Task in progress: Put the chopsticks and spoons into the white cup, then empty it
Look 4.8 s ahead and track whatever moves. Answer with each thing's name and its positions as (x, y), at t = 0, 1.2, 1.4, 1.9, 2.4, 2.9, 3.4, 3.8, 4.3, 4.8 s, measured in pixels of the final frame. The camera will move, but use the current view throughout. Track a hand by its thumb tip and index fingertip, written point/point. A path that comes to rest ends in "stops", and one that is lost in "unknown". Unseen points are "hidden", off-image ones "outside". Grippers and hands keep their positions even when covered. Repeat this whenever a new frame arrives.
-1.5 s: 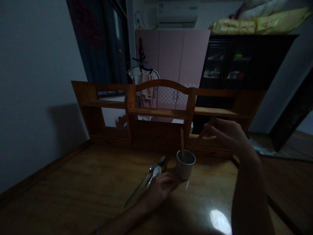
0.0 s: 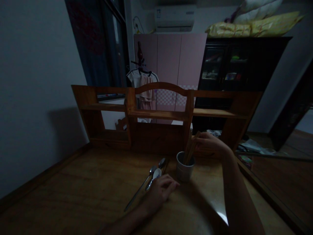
dark red-brown chopstick pair: (165, 168) (165, 168) (165, 168) (165, 168) (165, 168) (165, 168) (165, 168) (160, 180) (159, 182) (157, 183)
left hand: (177, 182)/(181, 187) (179, 188)/(177, 171) (179, 191)/(178, 173) (180, 193)/(177, 174) (174, 183)/(173, 167) (168, 174)/(169, 164) (159, 169)/(160, 164) (164, 177)/(162, 170) (162, 178)/(166, 167) (162, 177)/(163, 173)
right hand: (193, 139)/(193, 143) (195, 142)/(194, 144) (195, 142)/(195, 145) (194, 141)/(196, 145) (193, 142)/(193, 145) (192, 144)/(193, 146) (197, 140)/(203, 148) (198, 134)/(207, 143) (191, 136)/(201, 146) (192, 136)/(200, 144)

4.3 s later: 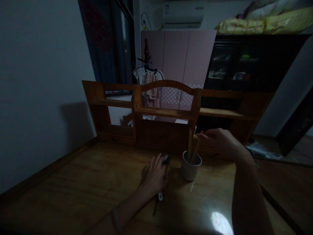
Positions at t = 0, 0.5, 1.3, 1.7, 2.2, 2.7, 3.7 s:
dark red-brown chopstick pair: (164, 178) (162, 178) (165, 163) (170, 169) (170, 167) (172, 165) (172, 165)
left hand: (166, 175)/(170, 164) (166, 173)/(167, 170) (166, 159)/(169, 163) (171, 170)/(173, 171) unknown
right hand: (198, 135)/(207, 145) (198, 135)/(206, 143) (189, 136)/(197, 145) (170, 152)/(165, 151) (172, 157)/(168, 154) (173, 153)/(171, 153) (175, 148)/(175, 151)

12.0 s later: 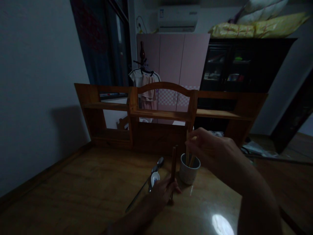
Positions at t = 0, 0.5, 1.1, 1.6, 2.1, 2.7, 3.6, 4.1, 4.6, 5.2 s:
dark red-brown chopstick pair: (173, 172) (174, 175) (174, 177) (175, 169) (220, 135) (200, 150) (203, 152) stops
left hand: (175, 180)/(181, 191) (176, 184)/(180, 192) (177, 184)/(181, 195) (172, 181)/(179, 184) (170, 179)/(173, 171) (170, 178)/(174, 173) stops
right hand: (189, 144)/(190, 143) (178, 162)/(173, 155) (171, 162)/(171, 161) (176, 159)/(176, 160) (234, 127)/(230, 126) (206, 141)/(203, 144) (205, 147)/(204, 148) (204, 152)/(201, 154) unknown

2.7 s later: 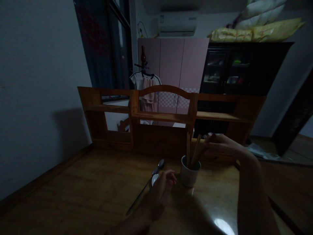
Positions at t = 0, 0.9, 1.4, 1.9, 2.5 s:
right hand: (207, 143)/(204, 146) (205, 149)/(204, 150) (204, 154)/(201, 156) unknown

